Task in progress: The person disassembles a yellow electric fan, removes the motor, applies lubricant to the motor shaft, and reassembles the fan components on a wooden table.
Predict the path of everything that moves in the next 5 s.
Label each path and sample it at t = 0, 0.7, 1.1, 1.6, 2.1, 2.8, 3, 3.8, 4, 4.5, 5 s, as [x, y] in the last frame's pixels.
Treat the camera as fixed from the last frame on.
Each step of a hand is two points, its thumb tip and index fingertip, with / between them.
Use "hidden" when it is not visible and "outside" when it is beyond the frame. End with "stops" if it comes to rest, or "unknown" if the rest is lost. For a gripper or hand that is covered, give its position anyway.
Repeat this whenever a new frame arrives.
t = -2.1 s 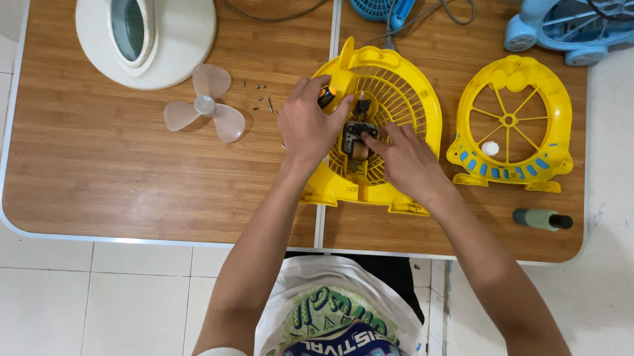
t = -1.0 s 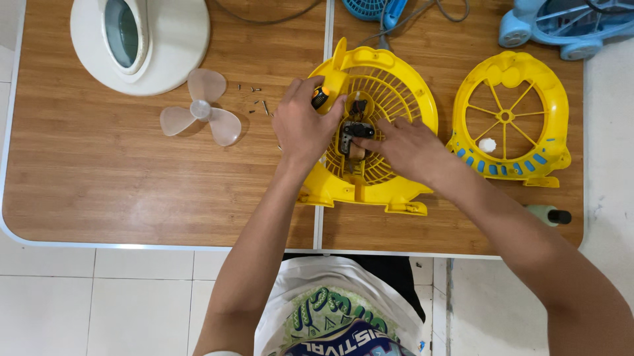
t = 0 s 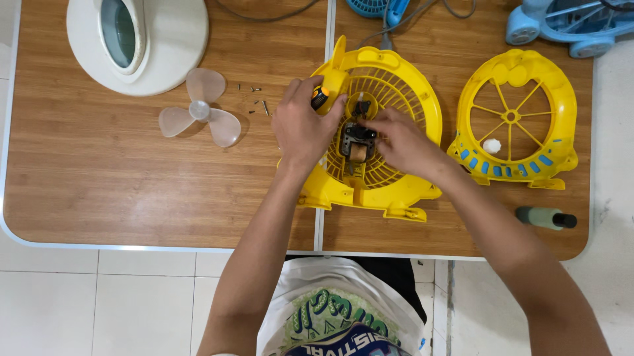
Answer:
yellow slotted motor cover: [334, 78] [334, 80] [336, 81] [334, 82] [336, 84] [331, 83] [332, 85] [333, 86] [333, 88] [367, 118] [364, 134]
black and orange screwdriver: [319, 98] [319, 98] [319, 97] [317, 99] [317, 101] [315, 102] [315, 103] [315, 105] [315, 105] [341, 118] [348, 139]
left hand: [342, 97]/[321, 80] [343, 97]/[322, 82] [342, 99]/[321, 82] [342, 99]/[320, 83] [342, 100]/[322, 83] [337, 100]/[318, 83] [336, 101]/[317, 85] [338, 104]/[318, 87] [340, 104]/[319, 85] [361, 121]/[345, 111] [350, 168]/[344, 129]
right hand: [379, 144]/[361, 122] [362, 131]/[364, 127] [354, 125]/[372, 128] [358, 125]/[366, 129] [367, 127]/[364, 125] [366, 132]/[370, 128] [370, 136]/[367, 131] [370, 138]/[367, 131] [376, 136]/[371, 122] [380, 118]/[381, 105] [370, 163]/[372, 121]

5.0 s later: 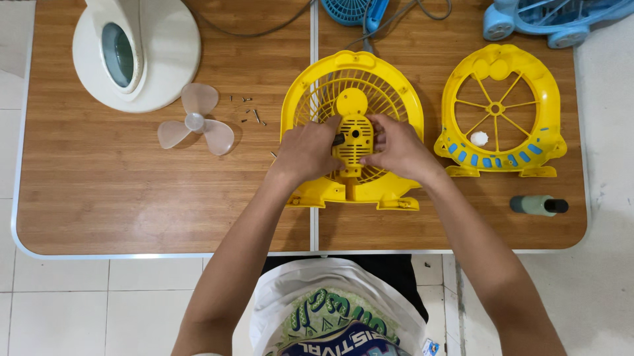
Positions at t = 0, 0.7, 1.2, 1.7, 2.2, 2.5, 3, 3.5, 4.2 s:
left hand: [341, 168]/[333, 129] [336, 163]/[338, 115] [334, 162]/[337, 122] [335, 160]/[336, 124] [337, 160]/[334, 130] [337, 162]/[333, 131] [336, 163]/[335, 132] [337, 163]/[336, 128] [333, 161]/[340, 122]
right hand: [361, 162]/[363, 119] [367, 164]/[368, 122] [363, 164]/[365, 120] [363, 165]/[364, 124] [364, 164]/[365, 119] [365, 165]/[366, 121] [364, 167]/[365, 126] [364, 166]/[366, 125] [354, 177]/[366, 123]

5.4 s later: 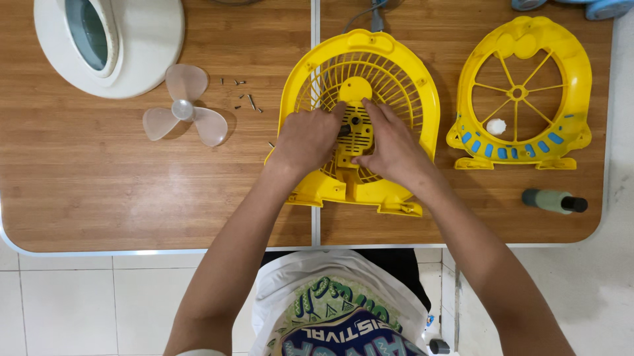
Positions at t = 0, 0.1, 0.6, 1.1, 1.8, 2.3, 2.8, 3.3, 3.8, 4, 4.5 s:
right hand: [353, 163]/[368, 99] [353, 164]/[368, 98] [351, 166]/[367, 102] [353, 160]/[369, 95] [351, 161]/[359, 90] [350, 162]/[362, 92] [347, 162]/[363, 93] [348, 161]/[361, 90] [361, 155]/[362, 98] stops

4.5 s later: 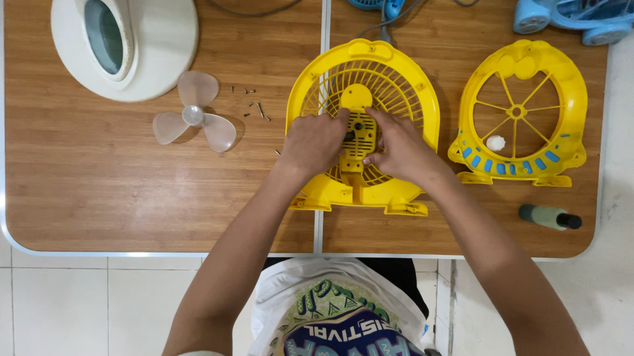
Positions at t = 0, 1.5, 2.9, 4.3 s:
yellow slotted motor cover: [357, 128] [359, 130] [328, 132] [328, 132]
black and orange screwdriver: [349, 136] [348, 137] [208, 106] [203, 84]
small metal screw: hidden hidden [253, 99] [273, 66]
left hand: [336, 149]/[337, 123] [335, 146]/[338, 121] [224, 102]/[214, 95] [215, 79]/[214, 68]
right hand: [365, 163]/[369, 109] [371, 154]/[365, 111] [258, 103]/[255, 96] [280, 68]/[274, 61]

